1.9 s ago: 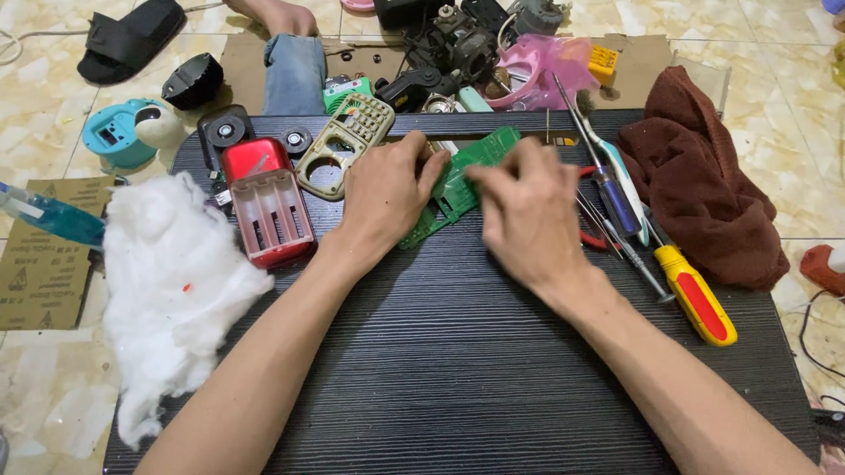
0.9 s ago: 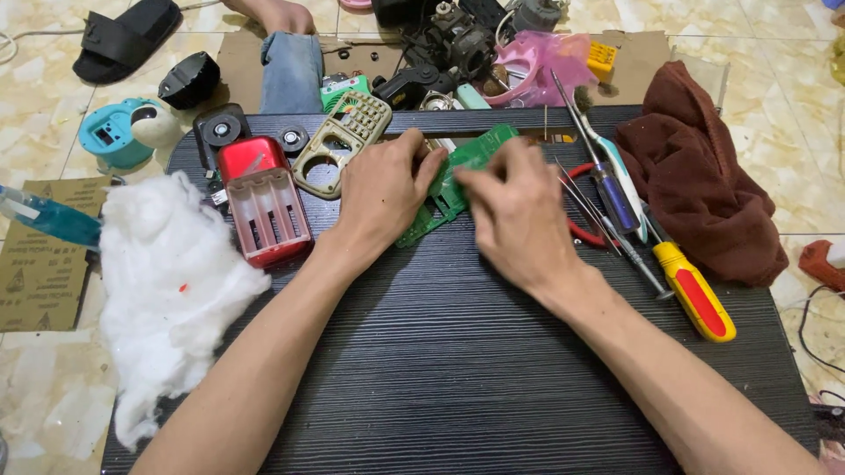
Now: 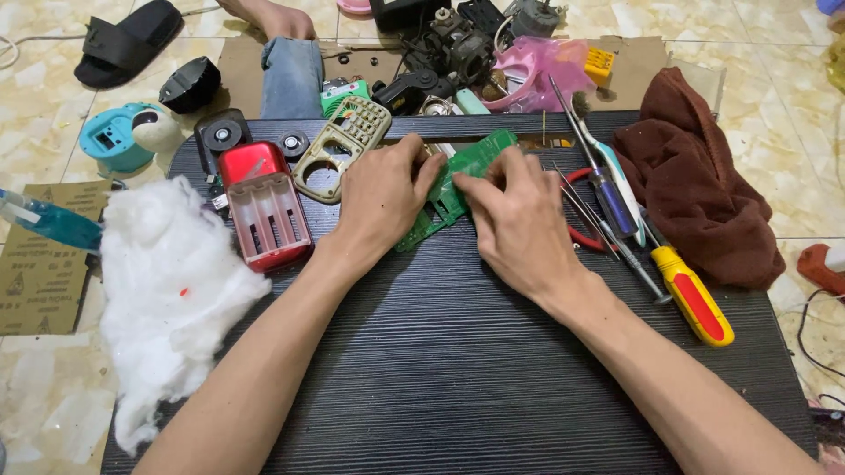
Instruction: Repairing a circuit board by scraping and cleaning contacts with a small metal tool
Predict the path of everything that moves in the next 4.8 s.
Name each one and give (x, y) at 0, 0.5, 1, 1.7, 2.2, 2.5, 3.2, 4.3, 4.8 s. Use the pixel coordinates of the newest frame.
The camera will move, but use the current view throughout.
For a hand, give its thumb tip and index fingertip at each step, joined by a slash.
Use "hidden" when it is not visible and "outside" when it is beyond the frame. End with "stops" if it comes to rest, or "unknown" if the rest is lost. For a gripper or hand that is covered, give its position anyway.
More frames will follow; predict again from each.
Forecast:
right hand: (470, 195)/(457, 185) (479, 190)/(462, 182) (488, 179)/(475, 171) (492, 175)/(479, 169) (479, 188)/(464, 179) (472, 195)/(457, 185) (481, 187)/(466, 177) (469, 194)/(453, 185) (470, 198)/(453, 189)

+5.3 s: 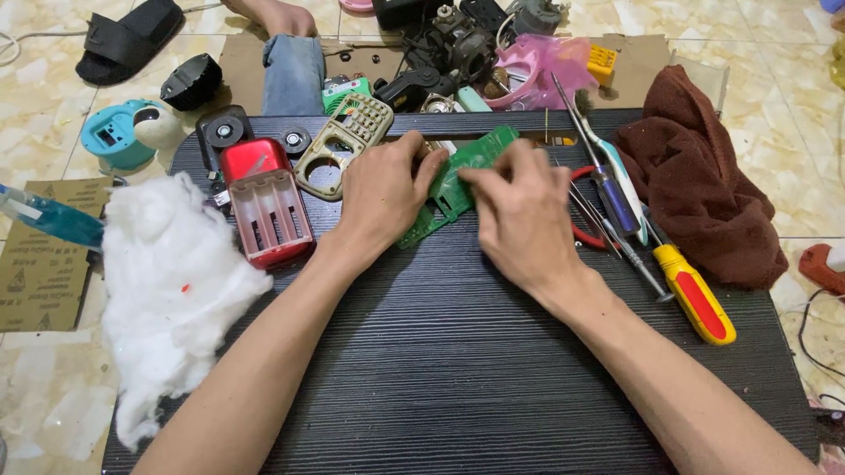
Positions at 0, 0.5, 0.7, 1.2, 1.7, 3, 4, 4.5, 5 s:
right hand: (480, 185)/(465, 178) (475, 191)/(459, 178) (482, 183)/(466, 177) (485, 187)/(470, 180) (479, 183)/(476, 177) (463, 192)/(453, 188) (469, 192)/(459, 191) (482, 184)/(474, 182) (483, 179)/(473, 178)

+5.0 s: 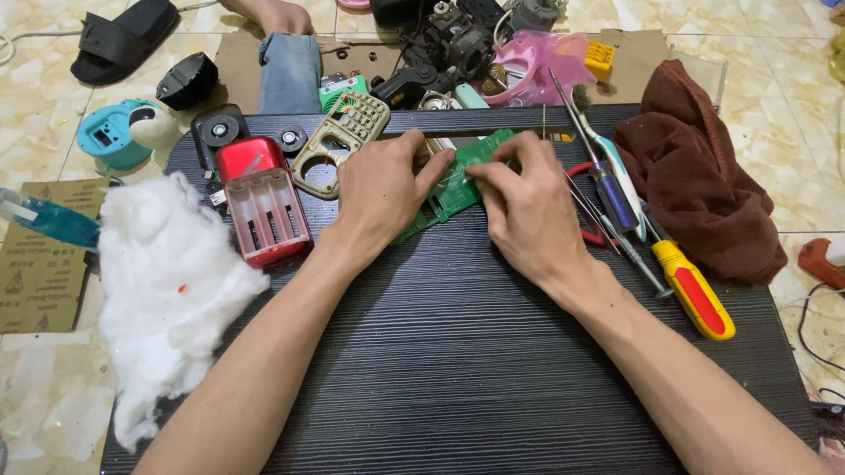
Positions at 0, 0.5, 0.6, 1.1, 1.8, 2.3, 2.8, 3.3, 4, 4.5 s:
right hand: (480, 177)/(470, 175) (476, 184)/(469, 172) (479, 180)/(470, 173) (474, 183)/(465, 182) (466, 188)/(457, 188) (482, 182)/(473, 180) (484, 175)/(475, 175) (474, 187)/(464, 187) (464, 197)/(452, 195) (477, 190)/(466, 186)

